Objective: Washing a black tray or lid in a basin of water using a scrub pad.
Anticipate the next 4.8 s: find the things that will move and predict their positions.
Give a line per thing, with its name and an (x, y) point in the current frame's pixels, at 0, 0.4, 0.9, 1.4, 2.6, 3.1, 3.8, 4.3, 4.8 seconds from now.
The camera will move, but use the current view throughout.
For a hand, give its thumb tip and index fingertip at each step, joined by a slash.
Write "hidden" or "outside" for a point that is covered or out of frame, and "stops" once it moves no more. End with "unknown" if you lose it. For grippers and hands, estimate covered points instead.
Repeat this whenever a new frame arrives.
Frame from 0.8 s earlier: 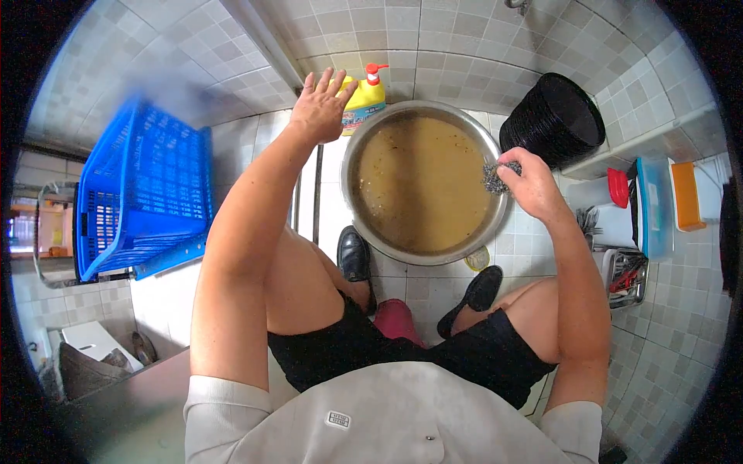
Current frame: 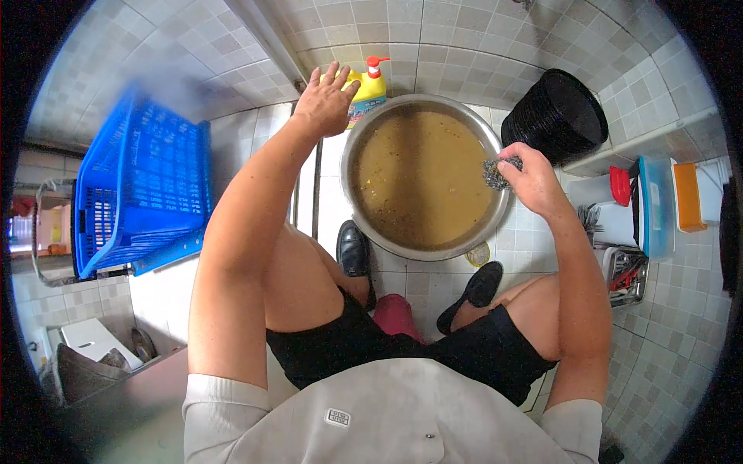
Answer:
steel wool scrub pad: (499, 173) (500, 170) (497, 166) (499, 165) (511, 215) hidden hidden hidden hidden
left hand: (345, 107)/(356, 80) (351, 116)/(355, 87) (361, 111)/(360, 79) (390, 140)/(389, 107) (384, 149)/(384, 125) (377, 157)/(374, 133) (394, 177)/(395, 140) (384, 227)/(362, 207) (177, 154)/(144, 151)
right hand: (503, 165)/(505, 158) (503, 163)/(505, 158) (505, 165)/(502, 150) (509, 158)/(507, 153) (530, 164)/(538, 163) (498, 182)/(504, 175) (489, 210)/(489, 191) (459, 290)/(459, 292) (489, 269)/(485, 272)

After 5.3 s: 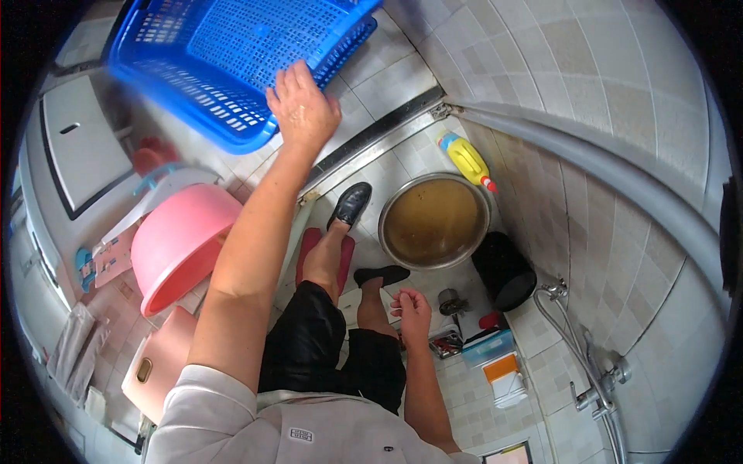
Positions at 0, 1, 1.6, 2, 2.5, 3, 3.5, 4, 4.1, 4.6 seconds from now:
left hand: (325, 94)/(297, 59) (363, 137)/(332, 92) (347, 119)/(324, 87) (230, 110)/(194, 128) (236, 96)/(212, 121) (235, 85)/(214, 108) (218, 86)/(214, 109) (127, 77)/(132, 80) (137, 51)/(140, 52) (174, 5)/outside
right hand: (404, 295)/(400, 291) (443, 116)/(438, 107) outside/(403, 2) outside outside outside outside (275, 10)/(291, 16) (229, 36)/(244, 38) (188, 60)/(205, 63)

